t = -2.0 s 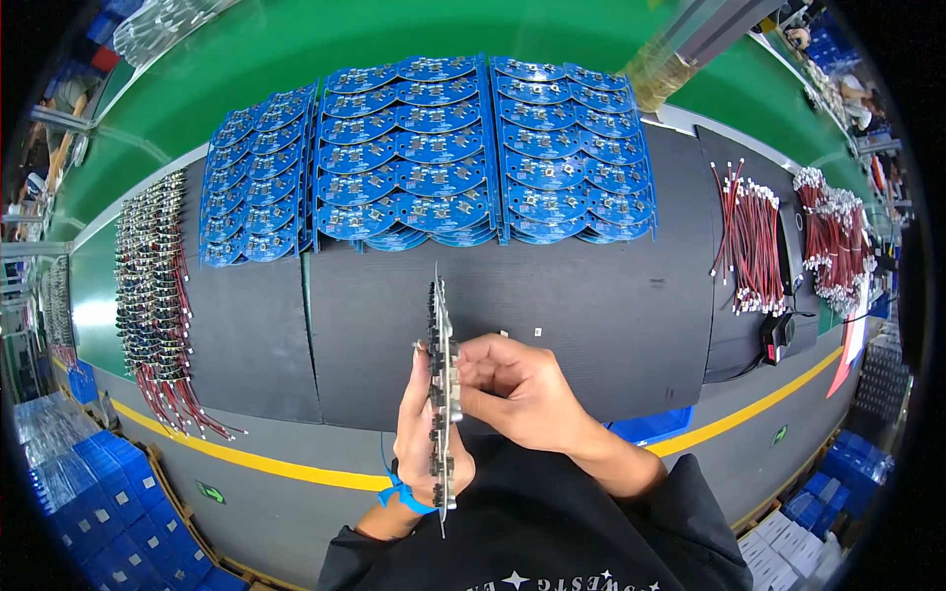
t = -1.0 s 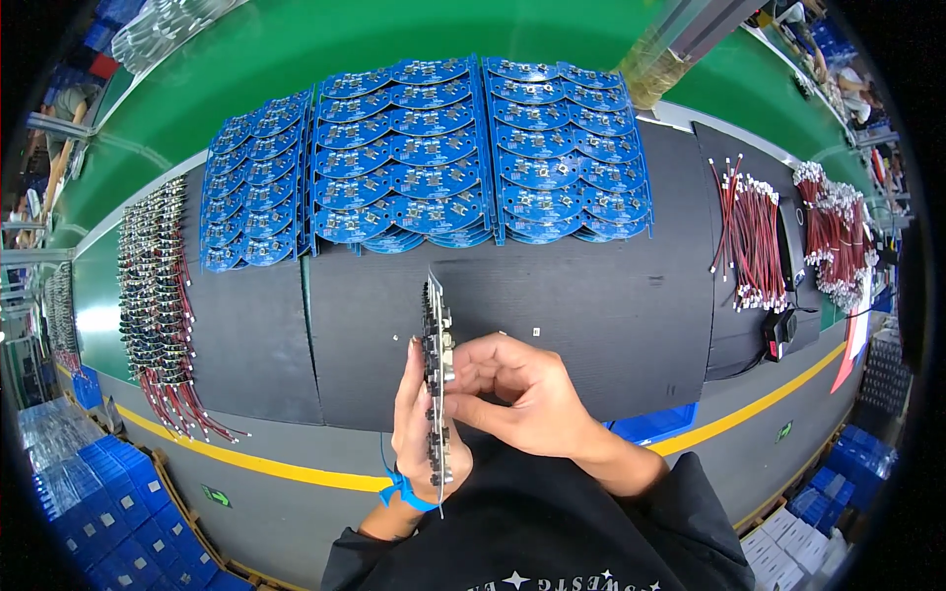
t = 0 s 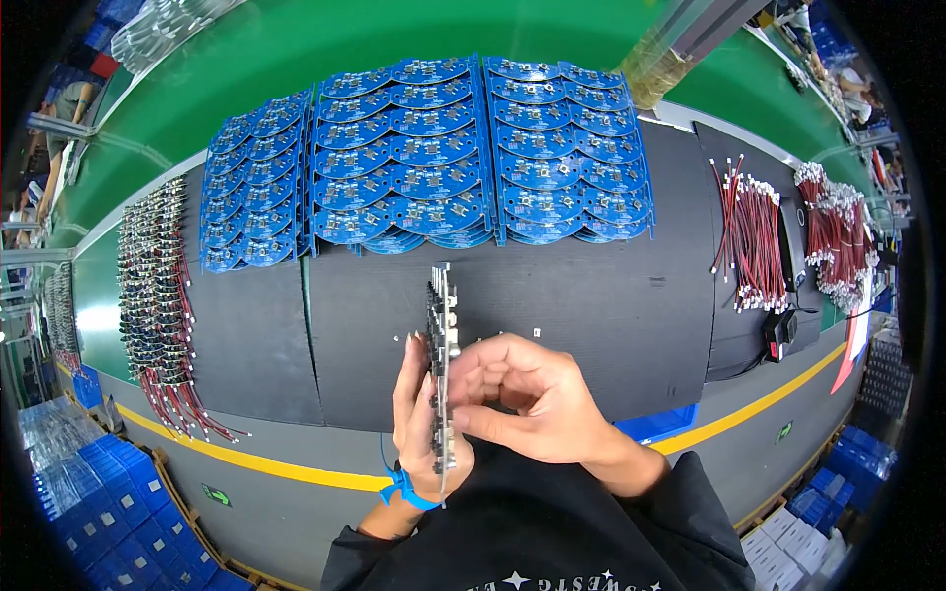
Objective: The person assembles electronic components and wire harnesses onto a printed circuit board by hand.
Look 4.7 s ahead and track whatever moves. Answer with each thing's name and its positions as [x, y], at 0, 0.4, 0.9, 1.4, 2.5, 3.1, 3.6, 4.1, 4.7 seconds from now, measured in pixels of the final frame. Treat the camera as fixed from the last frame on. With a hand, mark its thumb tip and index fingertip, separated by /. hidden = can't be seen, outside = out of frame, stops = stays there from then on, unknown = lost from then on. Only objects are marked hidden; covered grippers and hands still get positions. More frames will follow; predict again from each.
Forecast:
blue circuit board panel with white connectors: [442, 374] [448, 369] [454, 366] [454, 366] [454, 365] [379, 368] [304, 386] [296, 388] [277, 391]
left hand: [443, 407]/[428, 369] [444, 401]/[422, 358] [455, 408]/[434, 359] [471, 420]/[434, 355] [474, 419]/[435, 355] [406, 411]/[372, 380] [357, 435]/[281, 398] [349, 436]/[275, 400] [334, 438]/[258, 404]
right hand: [456, 413]/[450, 368] [459, 403]/[454, 359] [477, 414]/[467, 369] [478, 425]/[471, 384] [483, 427]/[470, 389] [519, 324]/[513, 306] [550, 271]/[555, 253] [535, 301]/[538, 290] [513, 325]/[502, 308]

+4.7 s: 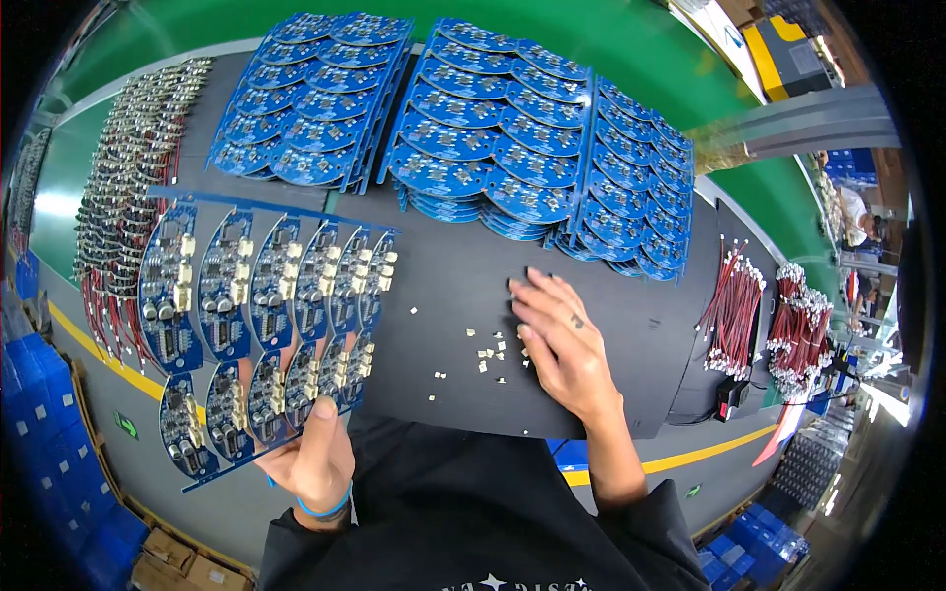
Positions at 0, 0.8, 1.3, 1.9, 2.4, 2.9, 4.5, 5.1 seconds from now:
blue circuit board panel with white connectors: [266, 337] [258, 336] [337, 330] [374, 329] [432, 424] [429, 425] [426, 407] [423, 409]
left hand: [325, 408]/[236, 347] [314, 406]/[228, 349] [377, 424]/[301, 338] [396, 425]/[323, 337] [447, 430]/[412, 397] [433, 432]/[415, 415] [424, 414]/[410, 403] [419, 409]/[409, 400]
right hand: [528, 328]/[526, 308] [496, 414]/[499, 347] [488, 429]/[500, 360] [524, 356]/[545, 303] [511, 350]/[526, 325] [493, 350]/[500, 330] [484, 349]/[500, 317] [486, 356]/[502, 320]

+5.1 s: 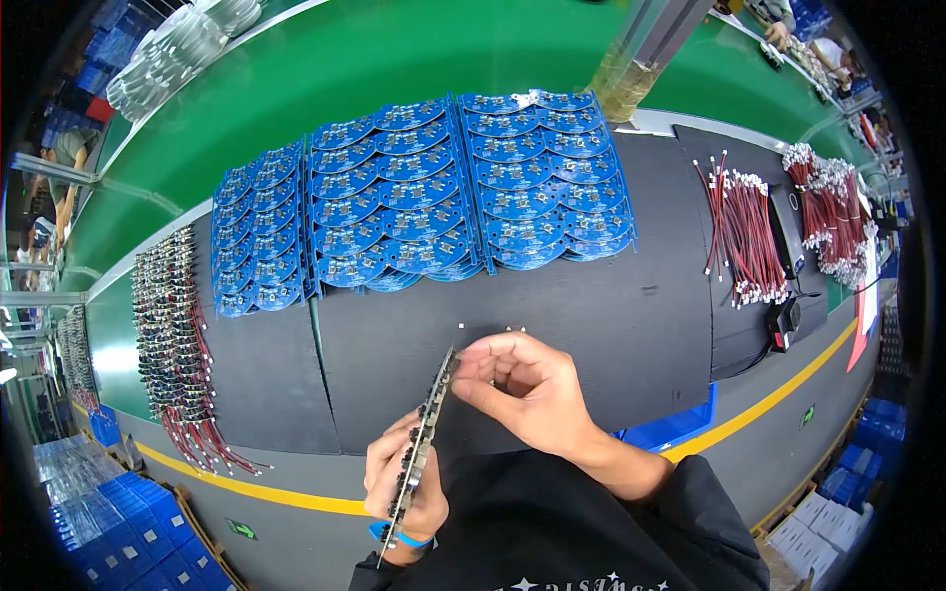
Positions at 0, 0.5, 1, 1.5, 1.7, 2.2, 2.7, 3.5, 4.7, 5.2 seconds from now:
blue circuit board panel with white connectors: [421, 448] [429, 450] [433, 440] [433, 440] [436, 439] [433, 435] [440, 426] [438, 418] [388, 427] [357, 432]
left hand: [430, 448]/[410, 442] [438, 446]/[416, 439] [434, 441]/[425, 432] [436, 441]/[426, 430] [436, 440]/[428, 431] [434, 436]/[425, 423] [433, 433]/[425, 422] [423, 425]/[421, 410] [381, 428]/[368, 418] [358, 432]/[339, 421]
right hand: [460, 390]/[461, 356] [459, 387]/[460, 352] [458, 400]/[459, 362] [460, 395]/[460, 352] [460, 392]/[462, 355] [463, 404]/[461, 358] [463, 400]/[463, 359] [478, 406]/[472, 365] [531, 318]/[527, 289] [556, 336]/[550, 305]

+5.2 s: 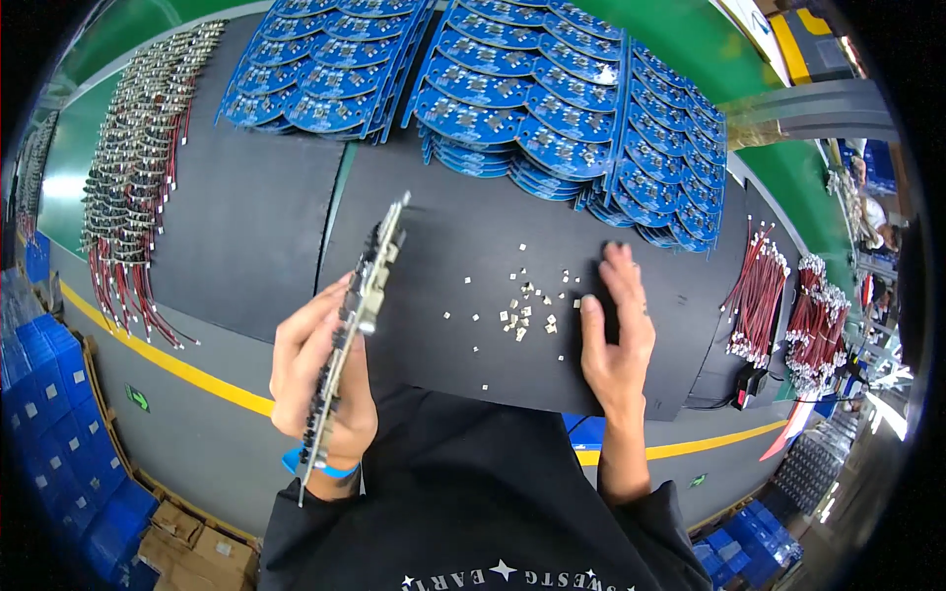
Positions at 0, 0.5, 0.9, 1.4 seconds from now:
blue circuit board panel with white connectors: [355, 332] [327, 326] [332, 328] [309, 330]
left hand: [351, 333]/[338, 310] [332, 340]/[308, 325] [336, 343]/[317, 333] [318, 344]/[300, 330]
right hand: [591, 301]/[602, 268] [491, 394]/[490, 379] [490, 375]/[489, 355] [497, 446]/[490, 435]

